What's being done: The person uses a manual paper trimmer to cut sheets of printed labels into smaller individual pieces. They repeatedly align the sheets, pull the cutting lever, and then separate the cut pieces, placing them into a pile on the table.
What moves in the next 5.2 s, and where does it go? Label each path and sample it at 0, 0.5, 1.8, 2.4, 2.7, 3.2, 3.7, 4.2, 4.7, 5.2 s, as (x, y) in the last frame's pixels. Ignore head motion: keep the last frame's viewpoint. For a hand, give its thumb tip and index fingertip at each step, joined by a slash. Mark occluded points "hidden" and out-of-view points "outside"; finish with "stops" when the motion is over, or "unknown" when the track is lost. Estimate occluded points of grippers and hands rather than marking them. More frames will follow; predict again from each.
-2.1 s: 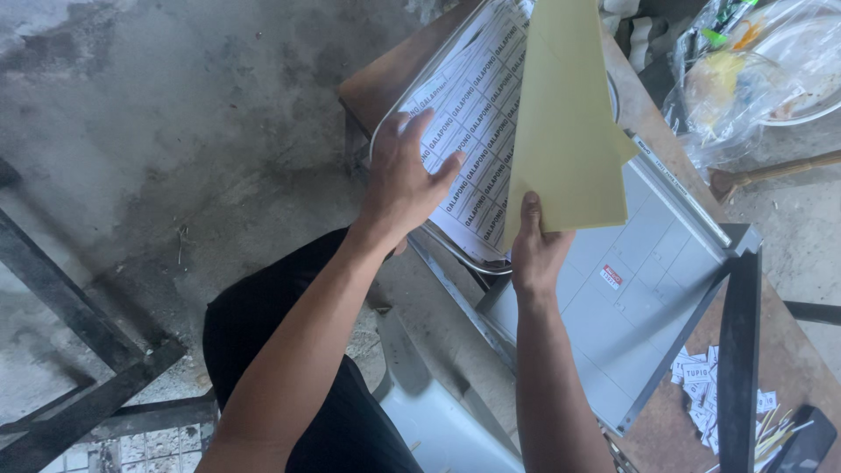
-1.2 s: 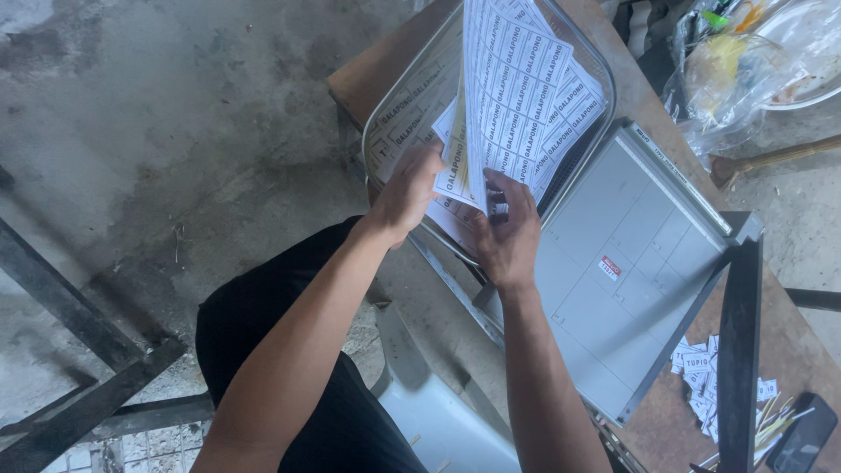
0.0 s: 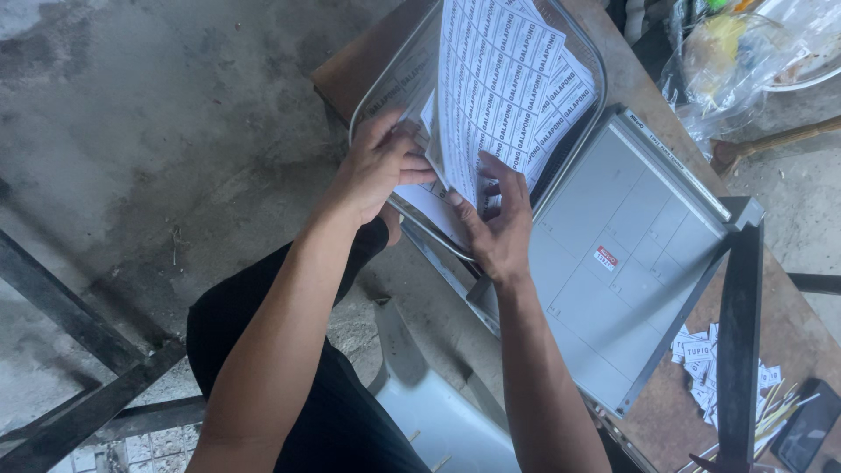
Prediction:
stack of printed label sheets with yellow backing: (486, 99) (501, 104) (498, 107) (515, 108) (514, 109) (505, 101) (511, 102) (519, 100) (514, 99) (510, 100)
left hand: (406, 125)/(418, 108) (437, 131)/(430, 87) (456, 152)/(469, 146) (454, 148)/(443, 89) (455, 148)/(391, 86) (487, 172)/(484, 120) (489, 170)/(500, 132) (488, 168)/(496, 129) stops
right hand: (447, 199)/(484, 158) (503, 179)/(482, 194) (482, 178)/(478, 180) (513, 169)/(493, 179) (510, 170)/(489, 190) (492, 180)/(484, 184) (488, 181)/(489, 180) (499, 172)/(492, 162) (487, 179)/(489, 176) (489, 178)/(487, 181)

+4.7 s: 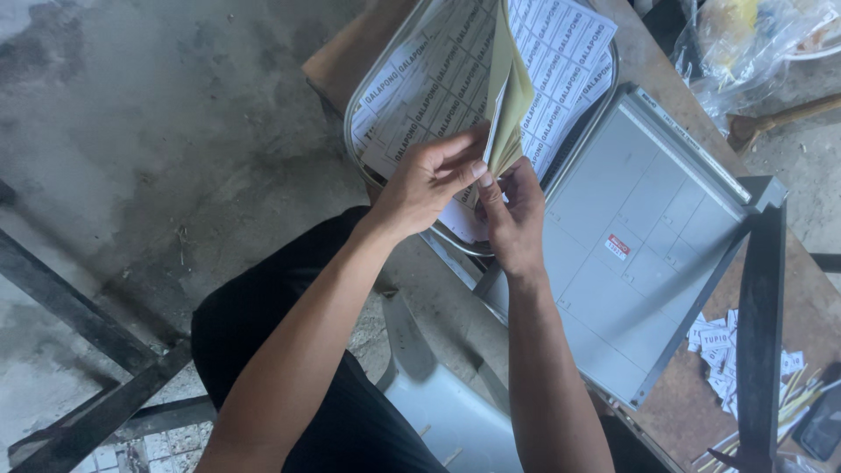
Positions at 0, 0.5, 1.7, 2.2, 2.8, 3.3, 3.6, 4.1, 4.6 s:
stack of printed label sheets with yellow backing: (510, 89) (505, 90) (502, 96) (522, 103) (525, 103) (522, 102) (518, 102) (551, 110) (475, 81)
left hand: (483, 166)/(494, 125) (483, 166)/(488, 124) (446, 124)/(488, 105) (437, 104)/(406, 63) (489, 152)/(510, 131) (416, 92)/(423, 79) (408, 93)/(425, 76) (502, 157)/(472, 109) (592, 251)/(608, 198)
right hand: (484, 174)/(487, 171) (486, 173)/(485, 175) (466, 185)/(485, 157) (496, 175)/(500, 155) (483, 184)/(504, 157) (493, 173)/(501, 156) (492, 172)/(498, 156) (513, 184)/(519, 164) (469, 267)/(481, 243)

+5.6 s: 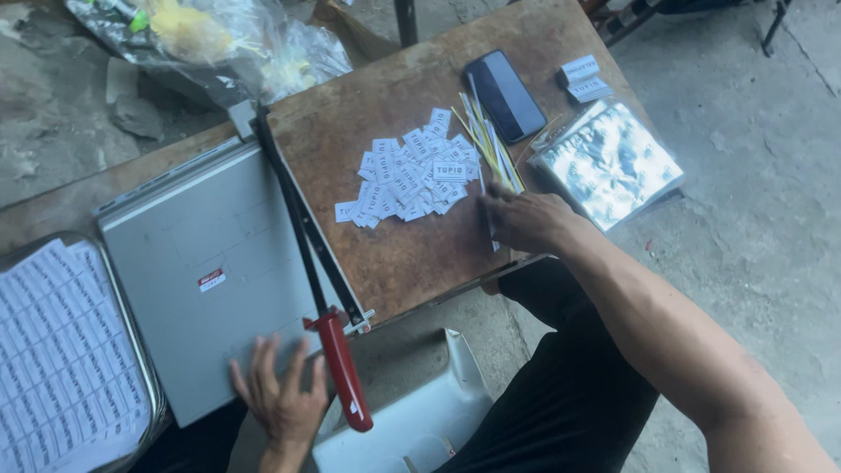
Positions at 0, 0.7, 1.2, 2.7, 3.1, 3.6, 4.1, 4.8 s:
loose pile of cut labels: (414, 175) (410, 190) (404, 188) (422, 193) (421, 193) (420, 199) stops
small stack of TUPIG labels: (590, 91) (590, 91) (590, 91) (590, 91) (590, 91) (590, 91) (590, 91) (577, 109)
single cut label: (439, 121) (439, 121) (439, 121) (438, 131) (427, 139) (421, 173) hidden hidden
left hand: (327, 366)/(312, 343) (453, 232)/(381, 187) (439, 221)/(391, 177) (458, 231)/(392, 179) (459, 231)/(393, 176) (460, 234)/(393, 179) (451, 224)/(401, 182) (454, 230)/(405, 178)
right hand: (500, 232)/(488, 196) (426, 184)/(442, 150) (409, 169)/(418, 154) (442, 144)/(434, 105) (443, 130)/(439, 125) (421, 170)/(411, 165) (452, 139)/(434, 125) (588, 110)/(609, 105)

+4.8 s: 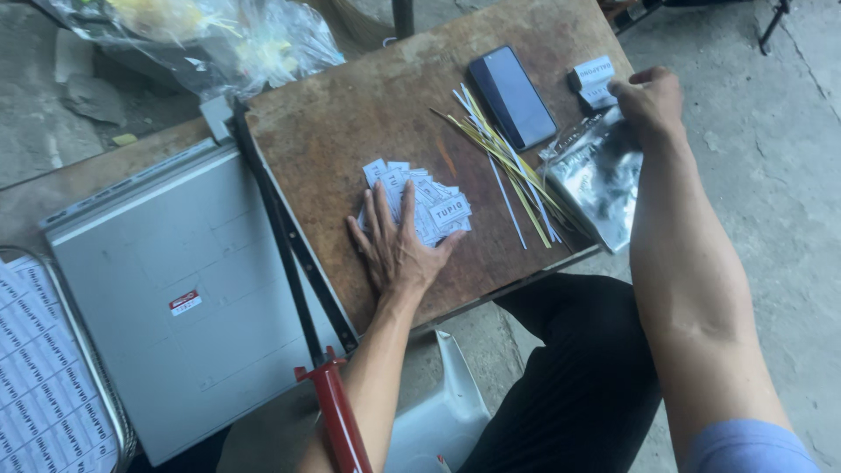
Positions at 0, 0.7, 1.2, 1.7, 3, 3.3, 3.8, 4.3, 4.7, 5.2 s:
loose pile of cut labels: (419, 202) (419, 202) (419, 202) (415, 198) (401, 200) (390, 199) (401, 197) (464, 161) (440, 206) (399, 200)
small stack of TUPIG labels: (601, 93) (600, 79) (544, 84) stops
left hand: (461, 237)/(406, 182) (458, 241)/(404, 181) (459, 240)/(402, 181) (459, 233)/(373, 192) (457, 232)/(373, 196) (449, 242)/(363, 192) (363, 199)/(361, 170) (430, 240)/(376, 208) (415, 225)/(376, 197) (340, 241)/(325, 199)
right hand: (613, 91)/(637, 83) (617, 71)/(622, 61) (558, 68)/(558, 43) (414, 172)/(432, 151) (410, 204)/(412, 191) (399, 217)/(396, 186) (414, 213)/(416, 180) (466, 177)/(469, 149) (449, 221)/(455, 164) (408, 218)/(402, 167)

